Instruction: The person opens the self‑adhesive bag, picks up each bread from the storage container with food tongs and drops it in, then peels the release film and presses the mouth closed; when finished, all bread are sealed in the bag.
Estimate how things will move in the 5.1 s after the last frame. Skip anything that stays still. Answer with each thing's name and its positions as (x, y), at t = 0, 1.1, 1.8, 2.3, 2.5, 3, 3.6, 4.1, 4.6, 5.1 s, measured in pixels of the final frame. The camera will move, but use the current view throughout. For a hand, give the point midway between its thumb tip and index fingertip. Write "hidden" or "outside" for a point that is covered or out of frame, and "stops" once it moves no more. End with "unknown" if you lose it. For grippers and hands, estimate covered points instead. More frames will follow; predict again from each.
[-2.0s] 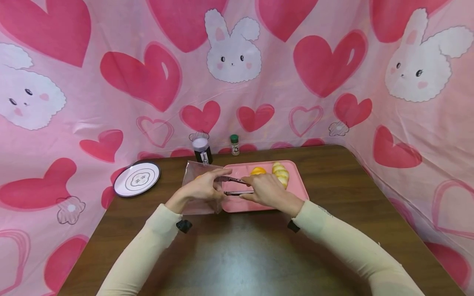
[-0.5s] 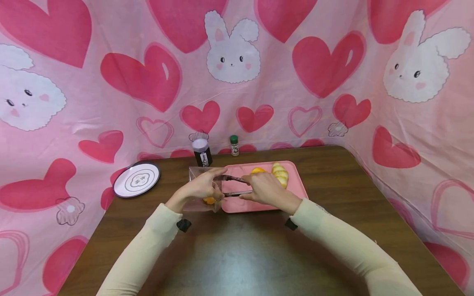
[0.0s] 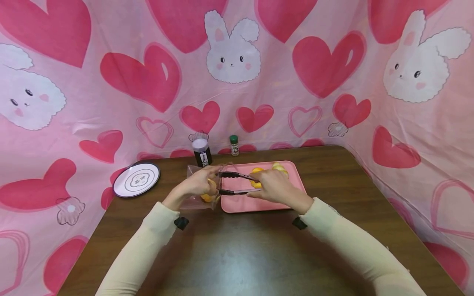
metal tongs with black tips: (241, 183) (265, 171) (276, 175) (280, 179) (280, 181) (280, 182) (277, 176) (274, 170) (259, 175) (251, 179)
round yellow-orange striped bun: (257, 176) (257, 176) (257, 176) (257, 176) (257, 176) (256, 177) (251, 171) (244, 161) (227, 172) (222, 177)
right hand: (249, 189) (274, 174) (285, 181) (287, 184) (287, 186) (287, 187) (285, 181) (285, 175) (271, 181) (261, 183)

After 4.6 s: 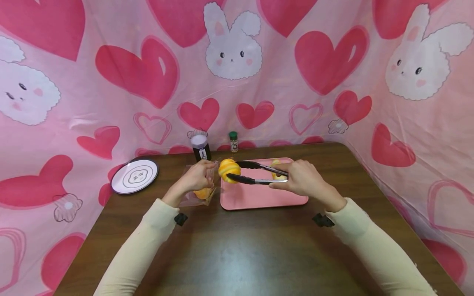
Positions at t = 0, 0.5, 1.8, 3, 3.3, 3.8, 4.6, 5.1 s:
metal tongs with black tips: (260, 173) (252, 177) (244, 180) stops
round yellow-orange striped bun: (229, 171) (223, 176) (219, 179) stops
right hand: (271, 179) (261, 182) (251, 184) stops

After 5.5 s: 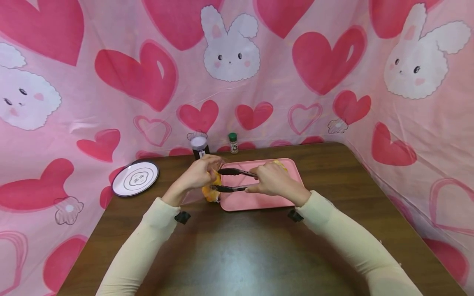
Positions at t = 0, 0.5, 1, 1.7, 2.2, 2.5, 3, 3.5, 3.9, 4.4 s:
metal tongs with black tips: (238, 181) (238, 180) (240, 178) (271, 168) (290, 172) (297, 177) (301, 181) stops
round yellow-orange striped bun: (214, 177) (214, 188) (211, 188) stops
pale yellow striped croissant: (281, 166) (281, 166) (281, 166) (281, 166) (281, 166) (281, 166) (281, 166) (270, 168) stops
right hand: (250, 187) (246, 186) (249, 184) (278, 171) (298, 177) (307, 187) (312, 193) (314, 192) (312, 191) (312, 187)

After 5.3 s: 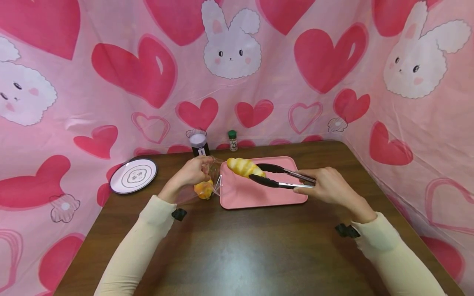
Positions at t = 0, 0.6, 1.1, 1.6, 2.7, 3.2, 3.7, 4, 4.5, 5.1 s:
metal tongs with black tips: (285, 178) (268, 183) (270, 179) (266, 182) (244, 177) (241, 176) (239, 177) (238, 179) (243, 177) (243, 175)
pale yellow striped croissant: (245, 169) (230, 178) (234, 172) (230, 178) (217, 178) (214, 178) (213, 180) (211, 181) (213, 177) (211, 175)
right hand: (296, 184) (279, 188) (282, 185) (278, 187) (256, 179) (251, 178) (249, 180) (248, 181) (253, 180) (252, 179)

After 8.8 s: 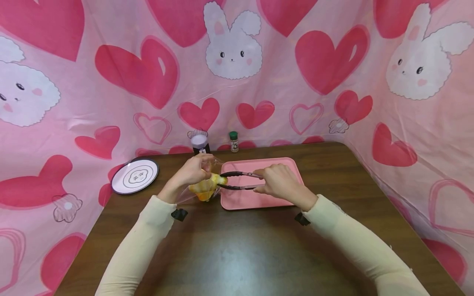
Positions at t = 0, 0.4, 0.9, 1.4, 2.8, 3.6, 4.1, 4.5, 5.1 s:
metal tongs with black tips: (244, 181) (242, 177) (239, 178) (242, 180) (239, 179) (240, 179) (250, 176) (270, 165) (302, 154)
right hand: (254, 185) (251, 181) (248, 182) (251, 183) (247, 182) (248, 183) (259, 180) (280, 169) (311, 162)

